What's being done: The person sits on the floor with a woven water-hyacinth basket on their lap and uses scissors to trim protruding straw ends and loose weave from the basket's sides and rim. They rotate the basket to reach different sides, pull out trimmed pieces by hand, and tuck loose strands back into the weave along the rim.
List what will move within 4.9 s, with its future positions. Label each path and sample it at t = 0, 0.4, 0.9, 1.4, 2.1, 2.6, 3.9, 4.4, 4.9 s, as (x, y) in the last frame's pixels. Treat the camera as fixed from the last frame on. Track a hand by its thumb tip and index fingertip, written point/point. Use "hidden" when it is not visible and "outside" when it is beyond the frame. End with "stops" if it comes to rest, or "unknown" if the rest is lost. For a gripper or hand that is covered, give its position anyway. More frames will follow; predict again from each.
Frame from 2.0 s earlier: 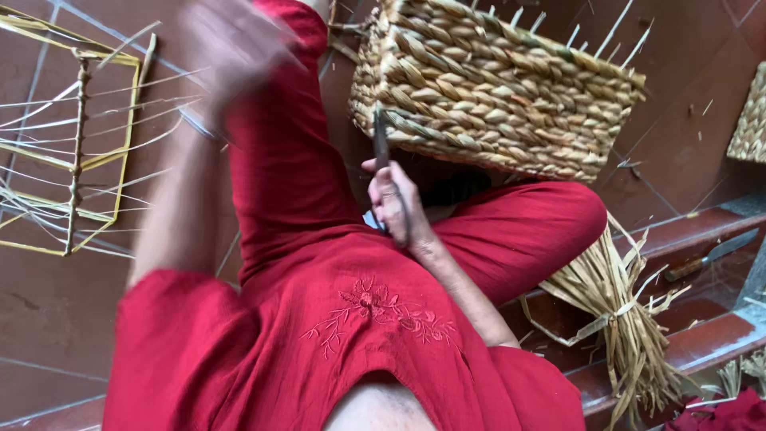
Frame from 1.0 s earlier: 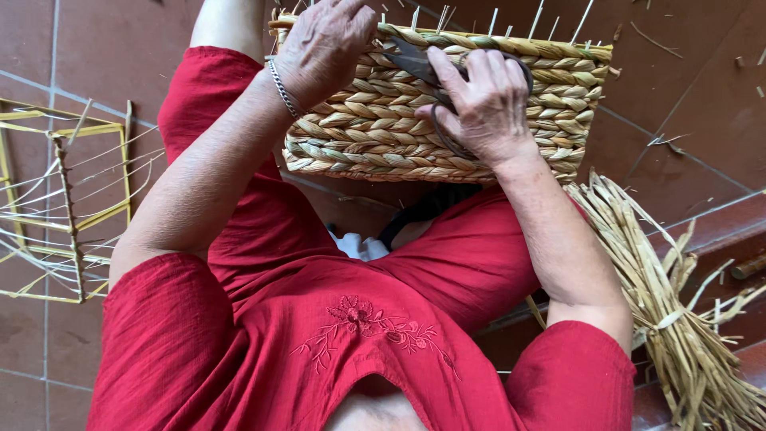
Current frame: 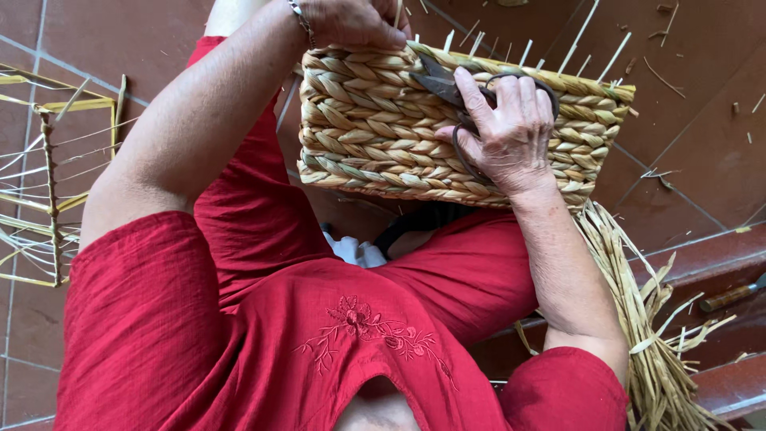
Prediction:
dark metal scissors: (467, 101) (455, 92) (449, 94) (439, 90) (585, 128) (533, 145) (503, 136) (539, 137) (587, 165)
left hand: (406, 45)/(404, 46) (406, 39)/(415, 43) (408, 39)/(416, 46) (406, 45)/(413, 49) (394, 32)/(384, 31) (436, 117)/(439, 102) (443, 100)/(438, 101) unknown
right hand: (436, 127)/(462, 71) (426, 122)/(445, 56) (425, 119)/(449, 58) (410, 121)/(441, 47) (537, 133)/(601, 85) (508, 167)/(545, 116) (480, 150)/(506, 103) (513, 166)/(551, 114) (547, 179)/(597, 142)

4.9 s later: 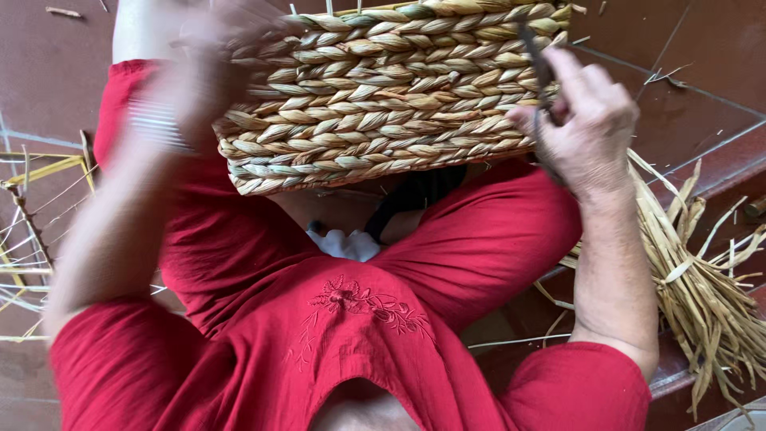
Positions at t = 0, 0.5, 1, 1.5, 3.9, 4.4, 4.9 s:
woven water-hyacinth basket with protruding stakes: (389, 93) (383, 93) (380, 87) (382, 93) (370, 91) (476, 76) (424, 84)
dark metal scissors: (542, 86) (453, 117) (420, 119) (539, 129) (572, 122) (621, 245) (417, 284)
left hand: (317, 69)/(314, 50) (380, 81)/(383, 79) (385, 55)/(394, 50) (434, 124)/(438, 107) outside (296, 58)/(297, 64) (271, 158)/(270, 145)
right hand: (501, 116)/(548, 56) (429, 156)/(444, 90) (399, 150)/(414, 82) (503, 161)/(549, 102) (549, 117)/(558, 105) (558, 223)/(619, 217) (393, 290)/(403, 263)

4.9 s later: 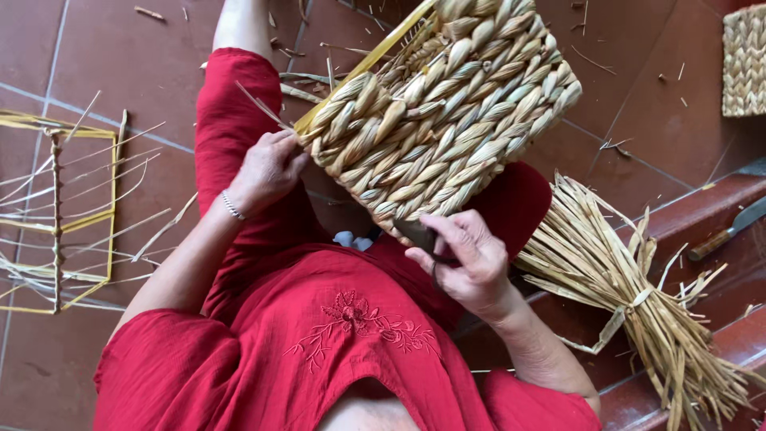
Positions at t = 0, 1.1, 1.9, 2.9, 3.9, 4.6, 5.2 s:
woven water-hyacinth basket with protruding stakes: (437, 114) (426, 101) (430, 102) (418, 95) (451, 116) (450, 113) (432, 113)
dark metal scissors: (433, 243) (387, 157) (380, 166) (418, 128) (407, 168) (395, 164) (425, 160)
left hand: (303, 153)/(304, 143) (307, 144)/(303, 130) (277, 128)/(275, 117) (318, 117)/(305, 98) (336, 144)/(338, 131) (348, 148)/(344, 137) (284, 75)/(279, 41)
right hand: (409, 253)/(426, 218) (387, 191)/(371, 130) (367, 190)/(374, 126) (403, 169)/(399, 90) (393, 204)/(384, 141) (378, 193)/(373, 132) (413, 212)/(423, 129)

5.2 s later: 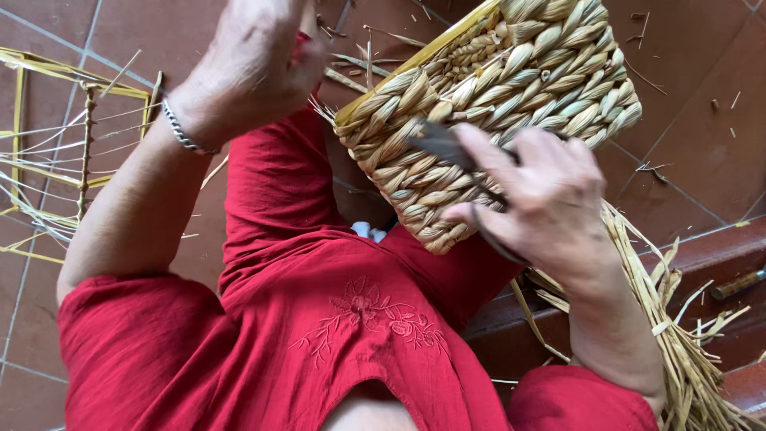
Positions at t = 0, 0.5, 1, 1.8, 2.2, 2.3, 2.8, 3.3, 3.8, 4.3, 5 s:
woven water-hyacinth basket with protruding stakes: (485, 114) (493, 129) (505, 138) (486, 129) (486, 127) (485, 128) (484, 136) (484, 131) (485, 127) (485, 123) (479, 130)
dark metal scissors: (469, 162) (579, 194) (542, 192) (531, 175) (519, 173) (517, 174) (540, 195) (506, 182) (509, 174) (502, 176) (492, 181)
left hand: (337, 56)/(339, 19) (383, 128)/(390, 116) (437, 121)/(456, 90) (450, 98)/(475, 110) (457, 107)/(478, 114) (459, 106)/(474, 117) (451, 103)/(473, 98) (435, 113)/(456, 113) (442, 115)/(462, 116) (447, 118)/(467, 118) (438, 116)/(452, 110)
right hand: (448, 214)/(473, 129) (536, 198)/(591, 154) (510, 218)/(541, 162) (518, 201)/(523, 155) (527, 193)/(516, 148) (507, 189)/(509, 146) (518, 226)/(538, 166) (491, 214)/(504, 162) (506, 200)/(501, 154) (512, 196)/(498, 155) (480, 209)/(493, 161)

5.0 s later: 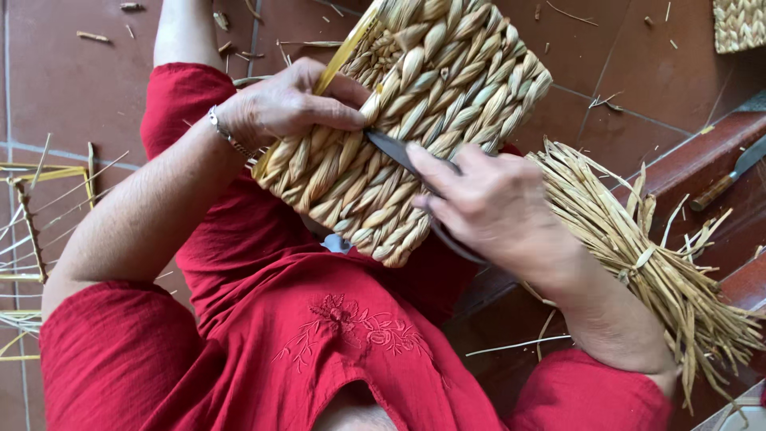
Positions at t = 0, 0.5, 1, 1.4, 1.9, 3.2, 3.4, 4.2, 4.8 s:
woven water-hyacinth basket with protruding stakes: (401, 123) (390, 117) (386, 107) (397, 106) (412, 106) (459, 105) (462, 105) (471, 98) (358, 108)
dark metal scissors: (425, 171) (560, 120) (536, 37) (570, 49) (573, 116) (594, 148) (592, 151) (635, 117) (509, 187)
left hand: (358, 119)/(374, 107) (316, 32)/(374, 61) (337, 56)/(378, 77) (358, 59)/(372, 83) (381, 149)/(393, 143) (328, 29)/(352, 64) (313, 44)/(349, 57) (344, 106)/(399, 104) (268, 89)/(257, 70)
right hand: (422, 201)/(419, 152) (511, 153)/(568, 83) (487, 76)/outside (550, 46)/(573, 11) (591, 106)/(572, 90) (573, 146)/(576, 126) (574, 147)/(577, 126) (614, 115)/(651, 89) (521, 165)/(503, 151)

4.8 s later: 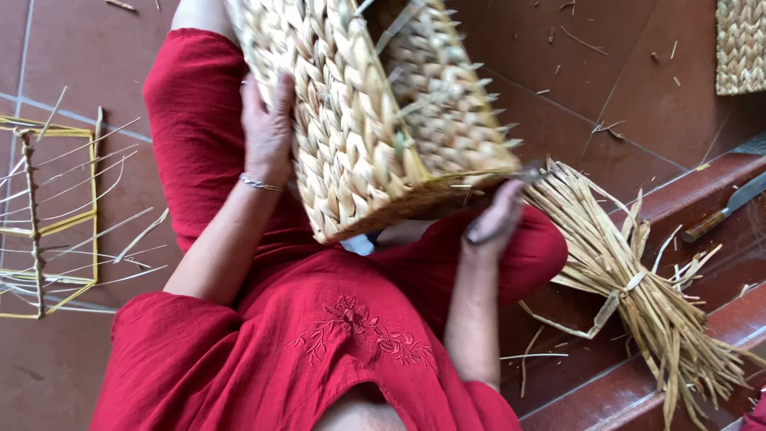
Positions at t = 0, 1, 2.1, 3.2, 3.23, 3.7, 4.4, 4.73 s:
woven water-hyacinth basket with protruding stakes: (371, 108) (348, 129) (345, 129) (340, 136) (340, 137) (339, 137) (337, 133) (343, 129)
dark metal scissors: (509, 201) (437, 208) (377, 172) (460, 222) (458, 222) (447, 198) (446, 187) (463, 173)
left hand: (286, 79)/(277, 60) (285, 99)/(255, 68) (355, 128)/(357, 121) (306, 139)/(261, 100) (311, 144)/(266, 104) (312, 148)/(271, 106) (312, 147)/(271, 103) (316, 141)/(271, 98)
right hand: (522, 180)/(505, 166) (437, 214)/(426, 187) (405, 149)/(355, 166) (452, 217)/(447, 202) (448, 219)/(445, 202) (435, 193)/(434, 176) (434, 195)/(438, 172) (463, 188)/(452, 164)

